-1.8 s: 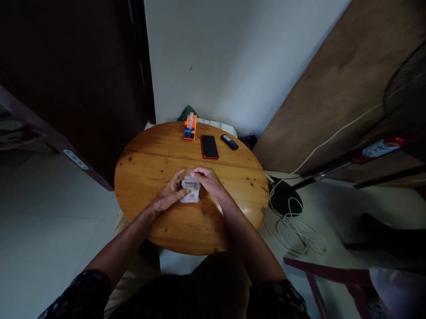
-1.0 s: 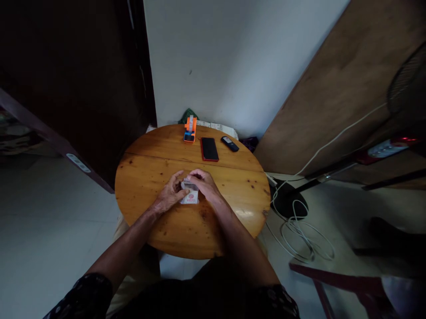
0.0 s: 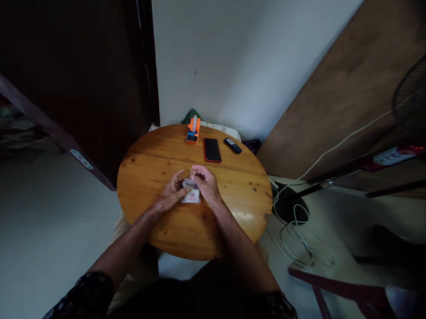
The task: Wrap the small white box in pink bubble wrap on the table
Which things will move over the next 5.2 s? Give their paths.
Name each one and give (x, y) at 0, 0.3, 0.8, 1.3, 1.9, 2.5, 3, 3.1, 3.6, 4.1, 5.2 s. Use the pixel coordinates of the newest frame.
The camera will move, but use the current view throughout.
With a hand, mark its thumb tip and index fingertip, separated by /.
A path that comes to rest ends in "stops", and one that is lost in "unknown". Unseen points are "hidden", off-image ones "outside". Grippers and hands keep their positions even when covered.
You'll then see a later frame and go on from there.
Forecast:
small white box with red logo: (192, 195) (191, 192) (190, 191) (191, 190) (190, 190) (190, 189) (191, 189) stops
right hand: (191, 176)/(191, 168) (192, 177)/(190, 169) (194, 179)/(187, 171) (195, 179)/(189, 173) (194, 185)/(186, 182) (196, 196)/(187, 188) (197, 199)/(187, 190) (198, 200)/(188, 190) (203, 197)/(192, 185) (201, 198)/(191, 185) (203, 190)/(198, 182)

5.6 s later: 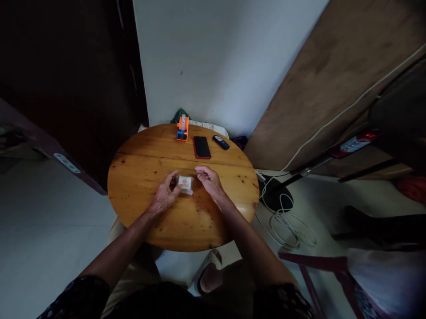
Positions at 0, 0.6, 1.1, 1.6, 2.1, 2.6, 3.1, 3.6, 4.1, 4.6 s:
smartphone in red case: (202, 147) (202, 147) (202, 147) (202, 147) (202, 147) (202, 147) (202, 147) (203, 147) (203, 150) (177, 147)
left hand: (181, 185)/(179, 172) (183, 186)/(178, 171) (182, 186)/(182, 178) (185, 184)/(182, 179) (184, 183)/(180, 179) (182, 184)/(180, 178) (182, 183)/(179, 176) (179, 162)/(178, 155) (184, 159)/(184, 157) (169, 144)/(176, 145)
right hand: (199, 176)/(194, 171) (192, 180)/(189, 174) (191, 172)/(189, 169) (185, 168)/(184, 171) (186, 171)/(183, 174) (190, 185)/(182, 184) (204, 163)/(200, 164) (201, 155)/(207, 150) (200, 158)/(207, 152) (180, 160)/(185, 143)

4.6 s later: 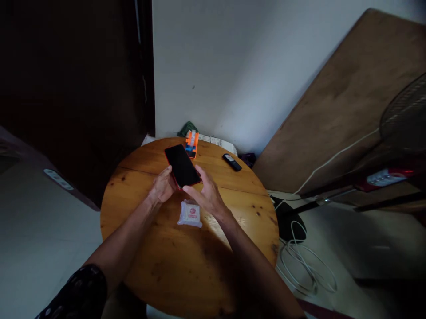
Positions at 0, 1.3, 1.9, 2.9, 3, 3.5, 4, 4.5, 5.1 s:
pink bubble wrap sheet: (190, 214) (190, 214) (190, 214) (190, 214) (190, 214) (190, 214) (190, 214) (190, 214) (190, 200)
smartphone in red case: (182, 166) (176, 163) (177, 164) (181, 167) (182, 167) (213, 162) (213, 170) stops
left hand: (174, 164)/(182, 164) (167, 161)/(172, 163) (169, 161)/(172, 165) (173, 164)/(177, 166) (174, 164)/(180, 166) (172, 163)/(183, 169) (175, 165)/(182, 172) (185, 175)/(182, 175) (189, 188)/(186, 183)

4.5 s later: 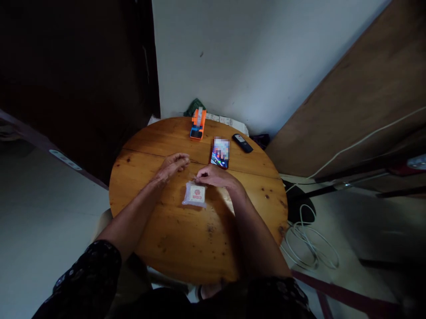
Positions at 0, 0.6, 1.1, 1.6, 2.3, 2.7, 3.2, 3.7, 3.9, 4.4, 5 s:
small white box with red logo: (197, 194) (193, 194) (189, 200) (187, 193) (191, 189) stops
pink bubble wrap sheet: (194, 195) (195, 183) (191, 183) (190, 179) (197, 176) (194, 174) (196, 178) (192, 192) stops
left hand: (191, 157)/(189, 157) (195, 171)/(193, 166) (195, 171)/(188, 175) (185, 163)/(179, 169) (194, 185)/(187, 184) (170, 172)/(166, 178) (187, 179)/(192, 171) (185, 191)/(185, 187) (184, 183)/(185, 181) (181, 182)/(185, 184) (181, 182)/(185, 184)
right hand: (197, 182)/(198, 185) (200, 161)/(202, 165) (204, 153)/(207, 160) (201, 163)/(202, 168) (213, 166)/(212, 173) (218, 170)/(219, 177) (210, 174)/(208, 166) (206, 247)/(191, 234) (204, 200)/(201, 200) (228, 170)/(225, 163) (223, 163)/(227, 155)

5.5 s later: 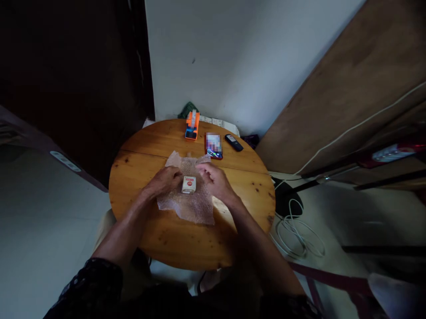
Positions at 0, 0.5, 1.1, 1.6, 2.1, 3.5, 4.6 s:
small white box with red logo: (189, 184) (189, 184) (242, 179) (246, 185) (246, 185) (246, 184) (192, 191)
left hand: (178, 178)/(182, 181) (172, 173)/(177, 167) (181, 183)/(191, 175) (189, 187)/(196, 175) (179, 179)/(172, 163) (196, 218)/(197, 202) (188, 233)/(186, 217)
right hand: (204, 173)/(195, 169) (206, 180)/(200, 175) (233, 184)/(235, 169) (204, 184)/(199, 172) (197, 182)/(199, 171) (242, 189)/(245, 174) (192, 194)/(191, 177)

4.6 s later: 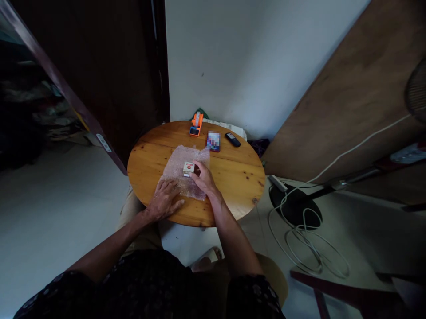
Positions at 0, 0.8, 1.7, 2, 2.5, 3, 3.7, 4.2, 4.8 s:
pink bubble wrap sheet: (185, 174) (185, 174) (190, 164) (190, 164) (190, 165) (189, 167) (191, 168) (191, 168) (189, 165)
left hand: (182, 201)/(183, 191) (179, 199)/(182, 190) (181, 168)/(183, 169) (183, 165)/(186, 165) (190, 170)/(187, 170) (189, 172)/(185, 172) (189, 172)/(185, 171) (189, 173)/(188, 170) (184, 171)/(187, 168)
right hand: (190, 174)/(190, 161) (190, 177)/(189, 165) (200, 166)/(195, 162) (195, 172)/(195, 172) (198, 172)/(198, 174) (197, 174)/(199, 177) (198, 173)/(202, 177) (202, 172)/(203, 173) (184, 179)/(185, 174)

